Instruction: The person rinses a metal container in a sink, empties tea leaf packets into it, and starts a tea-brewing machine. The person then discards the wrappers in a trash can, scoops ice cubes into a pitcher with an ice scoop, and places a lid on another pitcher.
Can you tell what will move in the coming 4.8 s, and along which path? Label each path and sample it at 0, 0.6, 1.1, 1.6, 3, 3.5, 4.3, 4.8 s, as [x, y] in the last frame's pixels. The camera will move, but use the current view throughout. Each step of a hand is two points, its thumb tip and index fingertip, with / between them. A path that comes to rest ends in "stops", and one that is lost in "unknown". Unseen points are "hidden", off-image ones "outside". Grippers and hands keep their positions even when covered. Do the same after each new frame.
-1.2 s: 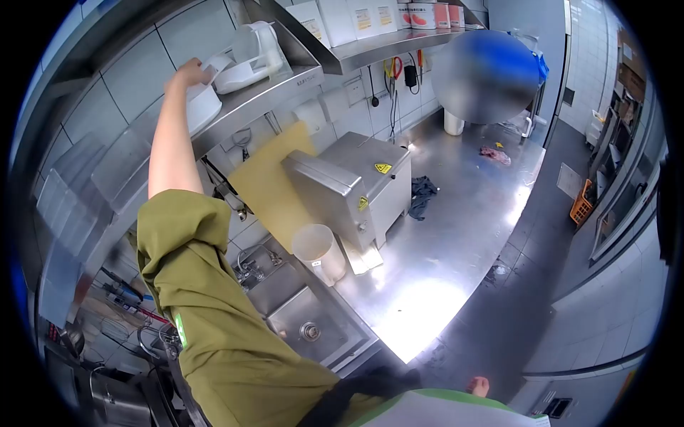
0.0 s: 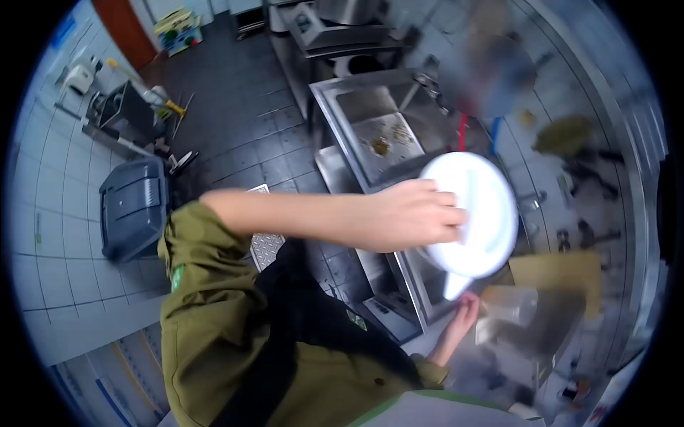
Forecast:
white plastic pitcher lid: [470, 215] [217, 60] [200, 6] outside outside hidden hidden hidden
left hand: [427, 238]/[453, 236] [214, 73]/[220, 62] [199, 10]/[202, 5] outside outside [147, 9]/[147, 10] [89, 64]/[89, 68] [60, 102]/[60, 105]
right hand: [465, 299]/[462, 294] [232, 68]/[229, 60] [210, 10]/[206, 7] outside outside [199, 9]/[201, 10] [90, 53]/[91, 55] [72, 90]/[74, 90]

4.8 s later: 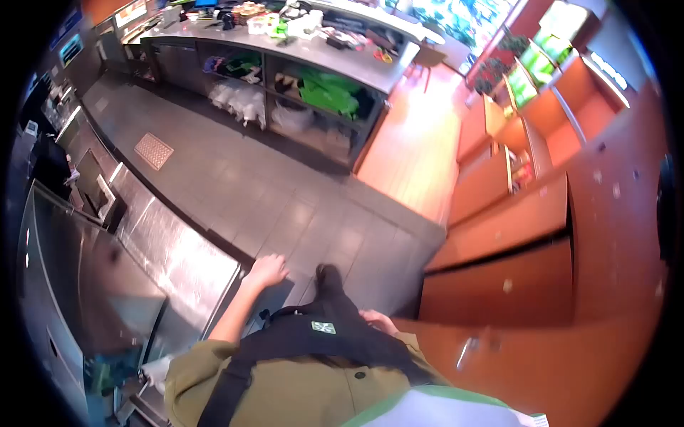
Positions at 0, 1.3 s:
left hand: [289, 274]/[283, 265] [178, 63]/[178, 65]
right hand: [363, 314]/[357, 319] [234, 73]/[235, 75]

